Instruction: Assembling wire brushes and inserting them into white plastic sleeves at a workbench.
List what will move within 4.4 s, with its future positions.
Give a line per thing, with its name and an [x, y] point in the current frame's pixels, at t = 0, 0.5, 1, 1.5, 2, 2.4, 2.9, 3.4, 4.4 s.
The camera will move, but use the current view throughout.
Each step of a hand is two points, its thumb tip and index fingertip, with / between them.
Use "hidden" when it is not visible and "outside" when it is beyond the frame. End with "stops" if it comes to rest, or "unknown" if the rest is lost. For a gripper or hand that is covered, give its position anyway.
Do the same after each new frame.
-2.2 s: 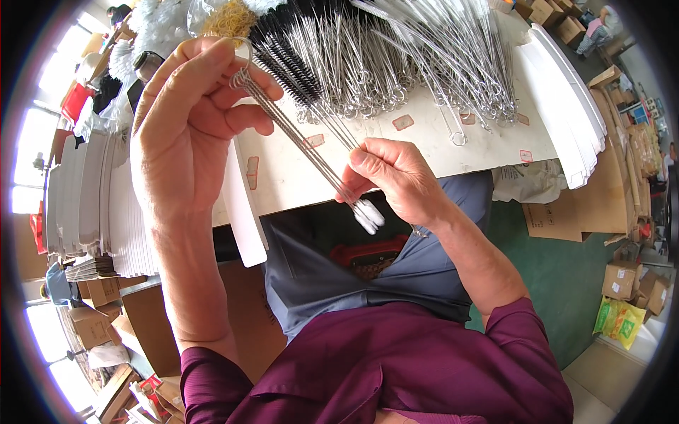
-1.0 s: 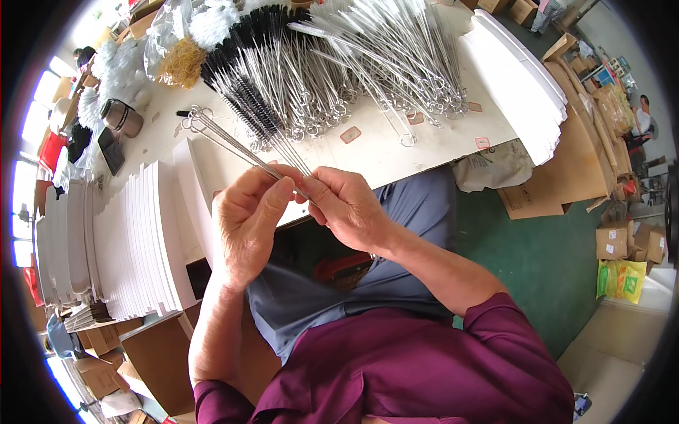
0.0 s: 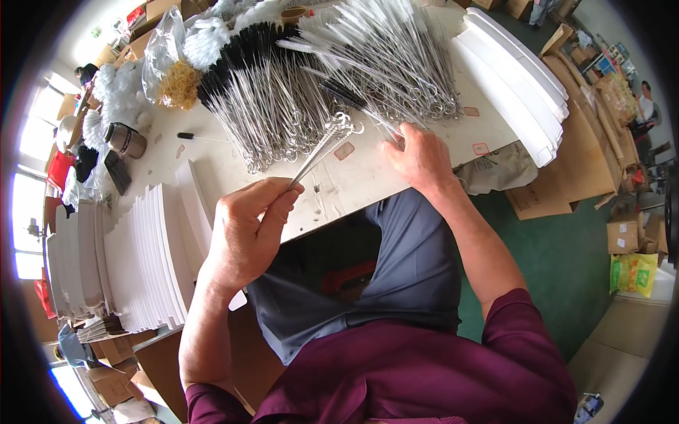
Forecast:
bunch of small white-tipped wire brushes on a ring: [299, 178] [306, 160] [336, 125] [357, 130] [354, 124] [354, 121] [359, 117] [359, 120] [362, 129]
bunch of black-bristled wire brushes: [382, 123] [399, 113] [406, 106] [408, 105] [408, 105] [413, 102] [421, 99] [403, 111] [406, 108]
left hand: [287, 194]/[294, 190] [297, 166]/[311, 154] [337, 143]/[347, 134] [355, 146]/[359, 138] [350, 141]/[357, 133] [347, 142]/[363, 128] [346, 145]/[366, 123] [363, 137]/[369, 124] [371, 92]/[365, 108]
right hand: [386, 143]/[403, 142] [397, 128]/[410, 144] [402, 124]/[411, 141] [402, 123]/[408, 138] [402, 124]/[408, 137] [406, 121]/[407, 133] [413, 121]/[413, 132] [398, 132]/[407, 141] [402, 127]/[407, 139]

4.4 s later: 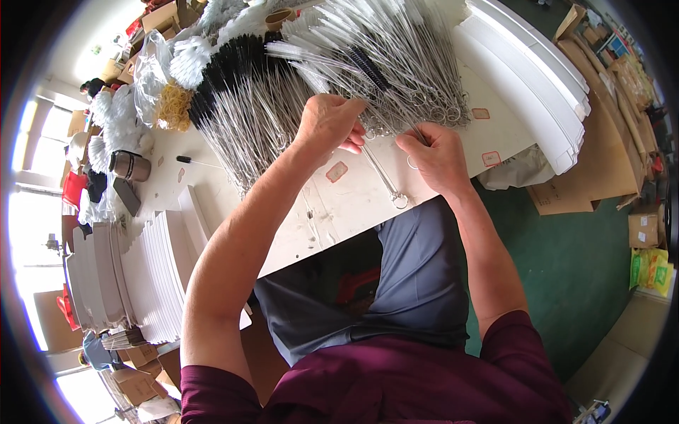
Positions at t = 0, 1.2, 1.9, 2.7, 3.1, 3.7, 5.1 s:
bunch of black-bristled wire brushes: [405, 116] [405, 115] [411, 117] [413, 115] [416, 113] [413, 114] [358, 67]
left hand: [364, 101]/[361, 118] [361, 66]/[368, 72] [378, 84]/[381, 88] [375, 63]/[384, 69] [384, 60]/[398, 65] [351, 78]/[354, 84] [373, 149]/[370, 165]
right hand: [402, 138]/[409, 150] [402, 135]/[408, 148] [407, 137]/[409, 148] [407, 134]/[410, 145] [409, 133]/[411, 145] [408, 131]/[412, 143] [365, 79]/[375, 73]

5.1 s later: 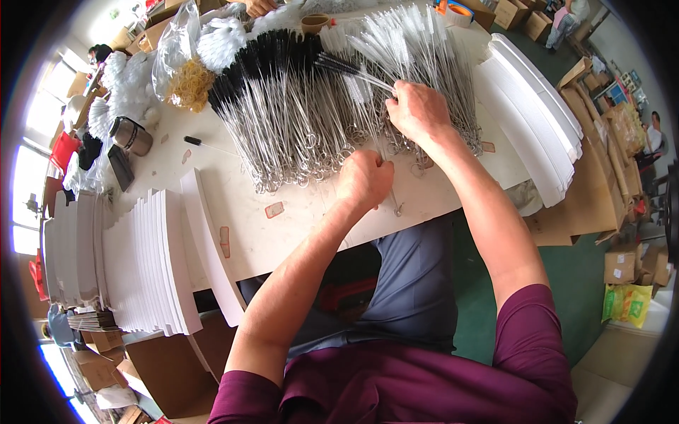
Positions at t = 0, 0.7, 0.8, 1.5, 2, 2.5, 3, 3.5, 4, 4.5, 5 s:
bunch of small white-tipped wire brushes on a ring: [380, 151] [386, 153] [383, 150] [388, 127] [383, 116] [375, 106] [370, 100] hidden hidden hidden hidden
bunch of black-bristled wire brushes: [384, 86] [399, 71] [398, 74] [393, 78] [389, 76] [391, 74] [393, 75] [385, 73] [389, 72] [396, 66] [464, 129]
left hand: [386, 164]/[380, 179] [394, 168]/[390, 185] [392, 163]/[389, 181] [398, 135]/[396, 150] [388, 129]/[393, 143] [382, 119]/[387, 136] [380, 114]/[373, 125] [369, 101]/[373, 115] [370, 95]/[369, 106] [400, 100]/[388, 99] [419, 162]/[416, 149]
right hand: [389, 97]/[398, 94] [411, 79]/[418, 81] [409, 80]/[416, 83] [398, 85]/[410, 85] [403, 84]/[411, 81] [407, 82]/[414, 80] [410, 82]/[413, 81] [410, 83]/[411, 82] [410, 83]/[412, 82] [406, 78]/[419, 81] [463, 143]/[462, 158]

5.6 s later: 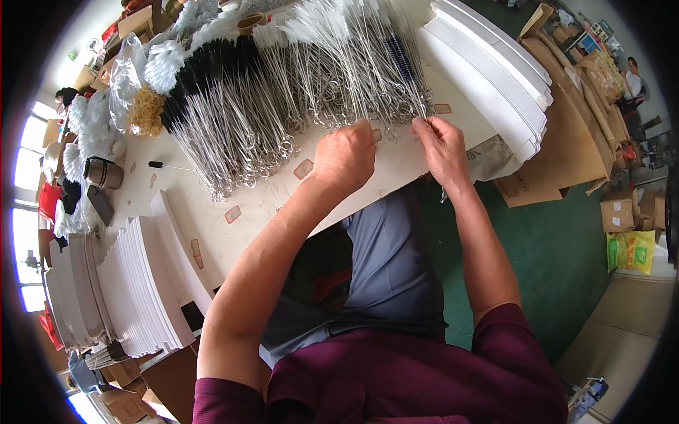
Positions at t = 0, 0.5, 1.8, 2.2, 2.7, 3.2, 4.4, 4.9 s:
bunch of small white-tipped wire brushes on a ring: hidden hidden [222, 104] [216, 244] [285, 259] [289, 260] [299, 253] [296, 253]
bunch of black-bristled wire brushes: [418, 104] [419, 103] [381, 84] [319, 109] [290, 225] [292, 237] [290, 246] [288, 248]
left hand: [370, 147]/[364, 142] [363, 147]/[352, 149] [124, 107]/[143, 102] [106, 183]/[131, 183] [209, 214]/[213, 221] [215, 226]/[217, 230] [226, 275]/[220, 277] [223, 281]/[192, 277]
right hand: [415, 120]/[414, 135] [416, 120]/[413, 134] [374, 72]/[363, 85] [322, 115]/[315, 140] [305, 242]/[309, 263] [310, 253]/[311, 269] [310, 261]/[305, 263] [307, 262]/[301, 259]

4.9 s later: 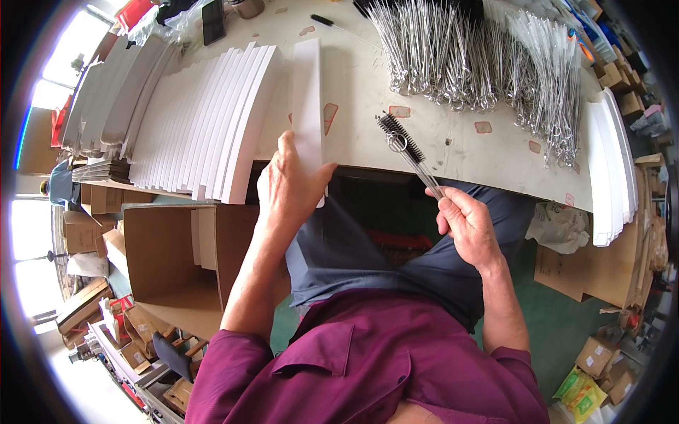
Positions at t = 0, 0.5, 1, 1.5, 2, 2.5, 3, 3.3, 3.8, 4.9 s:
bunch of small white-tipped wire brushes on a ring: [433, 187] [426, 196] [413, 207] [425, 216] [420, 230] [417, 228] [415, 229] [412, 230] [414, 229] [409, 226]
bunch of black-bristled wire brushes: [429, 177] [423, 186] [408, 198] [419, 204] [412, 218] [406, 214] [406, 214] [403, 215] [402, 212] [397, 211]
long narrow white sleeve box: [308, 121] [346, 134] [355, 135] [327, 114] [292, 103] [292, 102] [284, 109] [292, 107] [284, 118] [294, 113]
left hand: [327, 163]/[292, 138] [322, 165]/[346, 166] [354, 174]/[363, 178] [341, 149]/[351, 139] [321, 123]/[328, 112] [325, 128]/[335, 116] [317, 127]/[337, 123] [324, 133]/[344, 131] [314, 131]/[331, 129] [327, 136]/[345, 135]
right hand: [442, 199]/[429, 194] [436, 210]/[424, 201] [424, 216]/[413, 214] [438, 226]/[423, 224] [435, 243]/[420, 240] [428, 238]/[414, 237] [427, 238]/[414, 238] [426, 239]/[415, 240] [428, 238]/[418, 235] [423, 233]/[414, 236]

